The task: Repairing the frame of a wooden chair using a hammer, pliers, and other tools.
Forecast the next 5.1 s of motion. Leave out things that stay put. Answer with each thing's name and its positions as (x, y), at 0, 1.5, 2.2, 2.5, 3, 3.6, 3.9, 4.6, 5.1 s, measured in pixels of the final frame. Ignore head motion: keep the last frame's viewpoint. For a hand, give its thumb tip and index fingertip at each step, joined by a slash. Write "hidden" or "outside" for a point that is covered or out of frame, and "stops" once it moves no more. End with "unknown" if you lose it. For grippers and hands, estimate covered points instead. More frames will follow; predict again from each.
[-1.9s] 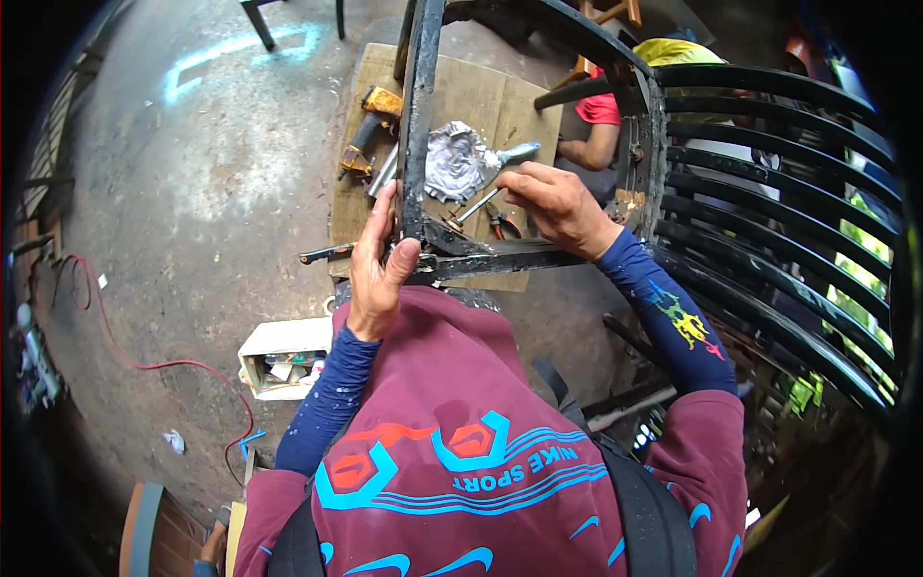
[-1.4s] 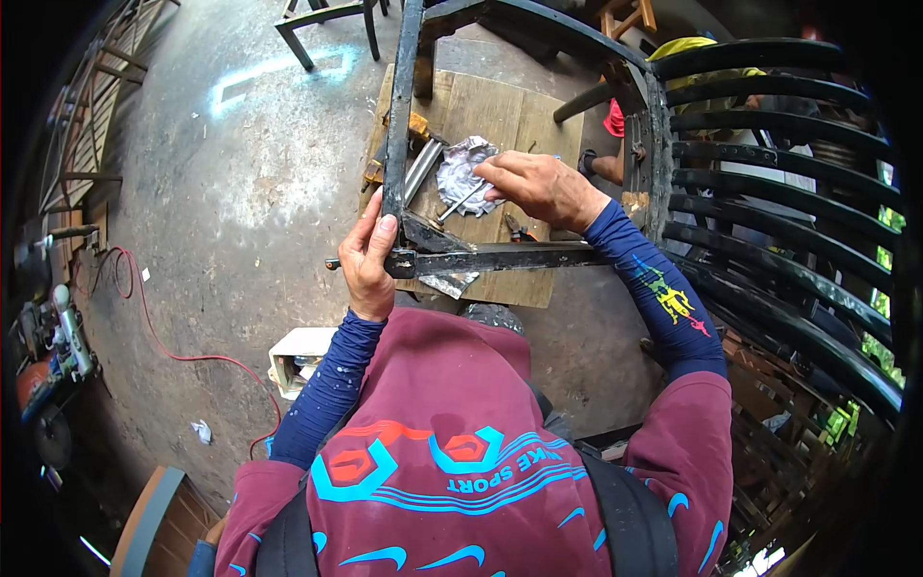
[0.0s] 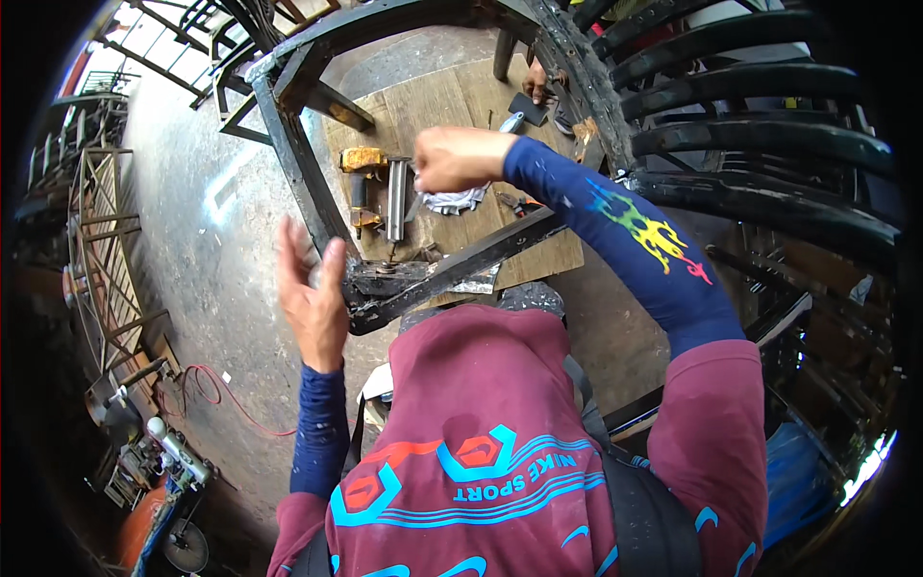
black wooden chair frame: (606, 144) (600, 142) (590, 129) (574, 116) (539, 106) (577, 106) (576, 98) (601, 115) (602, 102)
metal hex key: (414, 205) (398, 239) (407, 240) (415, 232) (430, 223) (419, 222) (422, 219) (424, 212) (404, 209)
left hand: (333, 238)/(299, 214) (351, 269)/(347, 260) (364, 276)/(352, 256) (373, 268)/(347, 245) (376, 264)/(344, 241) (374, 261)/(350, 239) (375, 264)/(347, 237) (334, 28)/(313, 49) (336, 26)/(320, 50)
right hand: (414, 193)/(427, 194) (405, 225)/(419, 213) (409, 224)/(420, 231) (414, 208)/(418, 215) (424, 194)/(465, 207) (421, 192)/(432, 191) (422, 192)/(441, 194) (433, 174)/(447, 188) (404, 184)/(427, 184)

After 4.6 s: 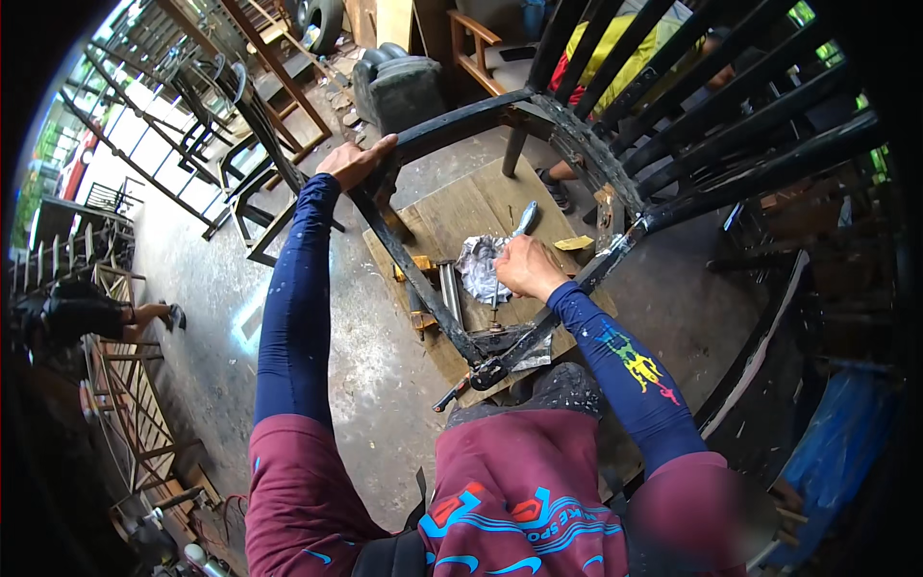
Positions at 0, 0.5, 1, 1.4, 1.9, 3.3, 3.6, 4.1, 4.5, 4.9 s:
black wooden chair frame: (606, 180) (599, 171) (578, 141) (575, 165) (600, 207) (555, 182) (541, 178) (536, 176) (537, 171) (581, 210)
metal hex key: (496, 293) (486, 289) (578, 224) (459, 286) hidden hidden hidden hidden hidden hidden
claw hammer with orange and black handle: (459, 389) (459, 389) (459, 389) (459, 389) (459, 389) (496, 377) (368, 165) (362, 199) (409, 238) (421, 167)
left hand: (393, 144)/(364, 165) (389, 142)/(369, 166) (389, 144)/(386, 161) (394, 138)/(400, 154) (393, 132)/(398, 137) (391, 210)/(408, 166) (390, 209)/(407, 160) (388, 210)/(404, 158) (364, 201)/(401, 158) (399, 143)/(406, 169)
right hand: (498, 259)/(510, 269) (484, 268)/(499, 266) (594, 211)/(589, 211) (484, 286)/(486, 282) (439, 372)/(441, 369) (440, 386)/(482, 384) (377, 239)/(383, 184) (373, 265)/(374, 211) (390, 253)/(404, 265) (412, 179)/(423, 184)

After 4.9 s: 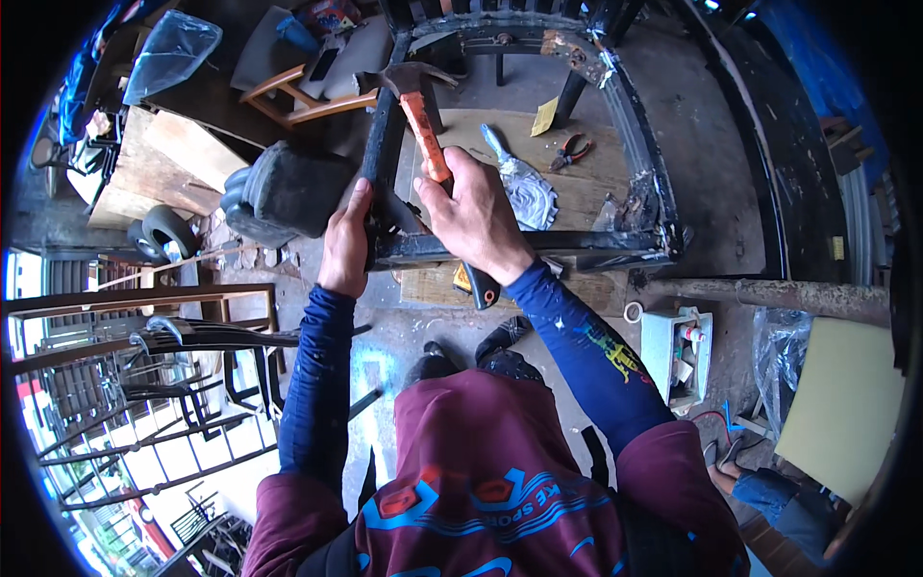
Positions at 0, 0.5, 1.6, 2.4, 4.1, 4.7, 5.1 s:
black wooden chair frame: (570, 58) (571, 59) (625, 126) (618, 104) (632, 112) (632, 111) (633, 121)
claw hammer with orange and black handle: (430, 147) (445, 139) (462, 213) (486, 235) (570, 225) (570, 224) (571, 213)
left hand: (363, 175)/(391, 192) (368, 186)/(389, 198) (334, 207)/(357, 207) (354, 221)/(351, 207) (355, 192)/(370, 193) (351, 197)/(367, 196) (345, 210)/(368, 220)
right hand: (422, 180)/(433, 174) (440, 167)/(449, 179) (487, 228)/(479, 196) (521, 266)/(512, 239) (497, 291)/(502, 266) (549, 247)/(558, 231) (556, 222)/(555, 216)

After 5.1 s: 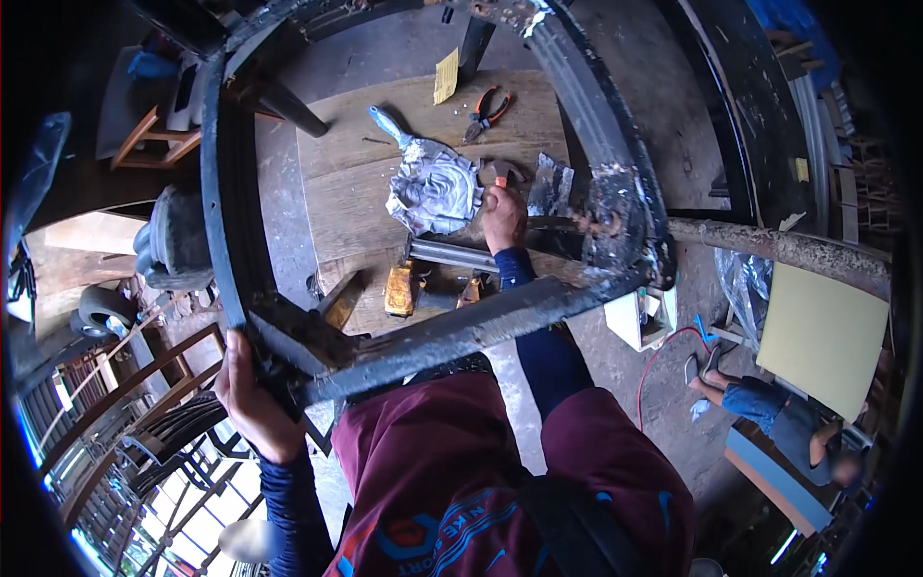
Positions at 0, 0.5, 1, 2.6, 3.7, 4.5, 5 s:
black wooden chair frame: (577, 87) (580, 90) (594, 112) (592, 100) (593, 90) stops
metal hex key: hidden hidden (314, 303) (326, 284) (321, 285) (328, 277) (332, 277)
left hand: (227, 339)/(258, 329) (237, 344)/(245, 324) (215, 346)/(244, 335) (207, 348)/(232, 340) (210, 356)/(226, 330) (207, 344)/(234, 338) (209, 352)/(228, 333)
right hand: (484, 201)/(482, 193) (402, 226)/(395, 221) (338, 296)/(319, 291) (330, 277)/(331, 270) (338, 255)/(326, 244) (343, 262)/(313, 239) (345, 263)/(307, 231)

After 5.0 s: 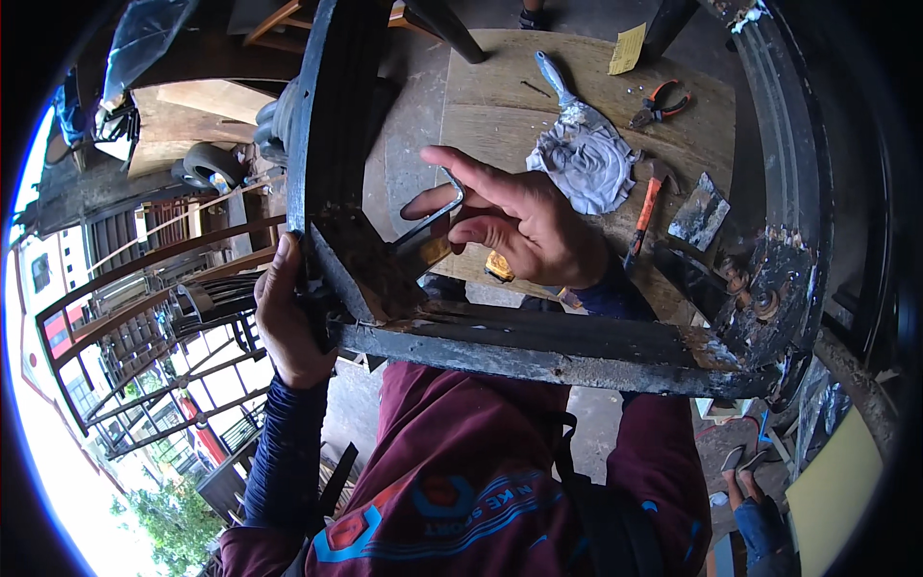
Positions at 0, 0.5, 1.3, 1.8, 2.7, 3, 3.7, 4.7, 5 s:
metal hex key: (430, 218) (415, 221) (414, 225) (428, 226) (417, 228) (433, 221) (422, 222) (402, 233) (395, 230)
left hand: (271, 247)/(299, 234) (274, 251)/(303, 227) (277, 247)/(306, 224) (289, 259)/(297, 226) (304, 250)/(321, 220) (294, 256)/(309, 226) (263, 253)/(294, 241) (291, 227)/(327, 239) (298, 241)/(319, 225)
right hand: (452, 207)/(417, 156) (436, 196)/(460, 198) (393, 197)/(419, 197) (431, 235)/(389, 162) (432, 191)/(420, 135) (471, 202)/(440, 139) (442, 201)/(422, 165) (436, 212)/(417, 203) (426, 209)/(402, 205)

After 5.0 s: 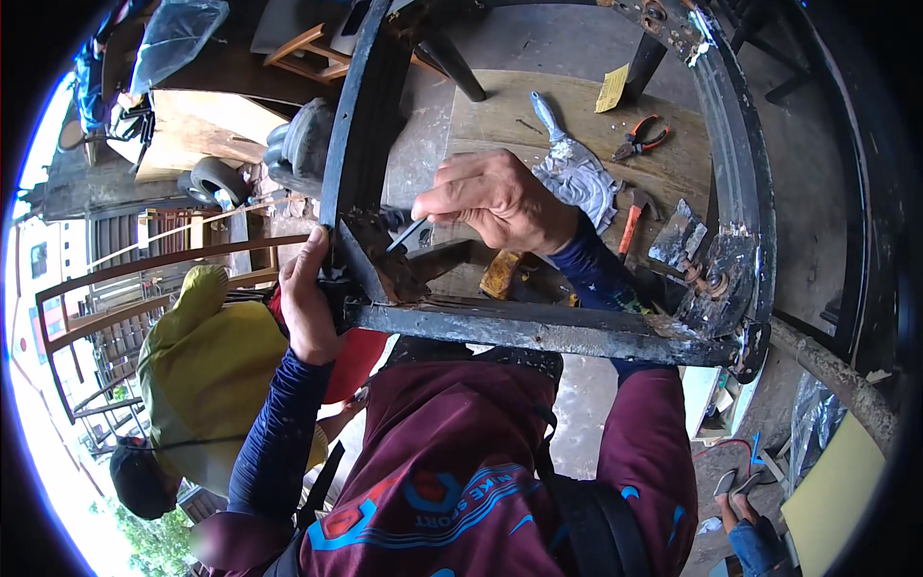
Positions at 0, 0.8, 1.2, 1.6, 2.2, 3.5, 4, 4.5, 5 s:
black wooden chair frame: (733, 137) (734, 142) (734, 143) (733, 141) (735, 139) (731, 148) (724, 140) (688, 59) (644, 40)
left hand: (319, 242)/(337, 231) (342, 269)/(320, 230) (312, 236)/(340, 241) (315, 238)/(345, 244) (300, 255)/(322, 235) (324, 228)/(359, 249) (327, 222)/(370, 248) (339, 220)/(381, 232) (340, 224)/(372, 225)
right hand: (434, 218)/(416, 212) (435, 225)/(417, 223) (426, 209)/(403, 197) (453, 219)/(422, 189) (456, 232)/(415, 205) (578, 220)/(587, 216) (582, 237)/(588, 237) (436, 404)/(422, 359) (394, 330)/(418, 261)

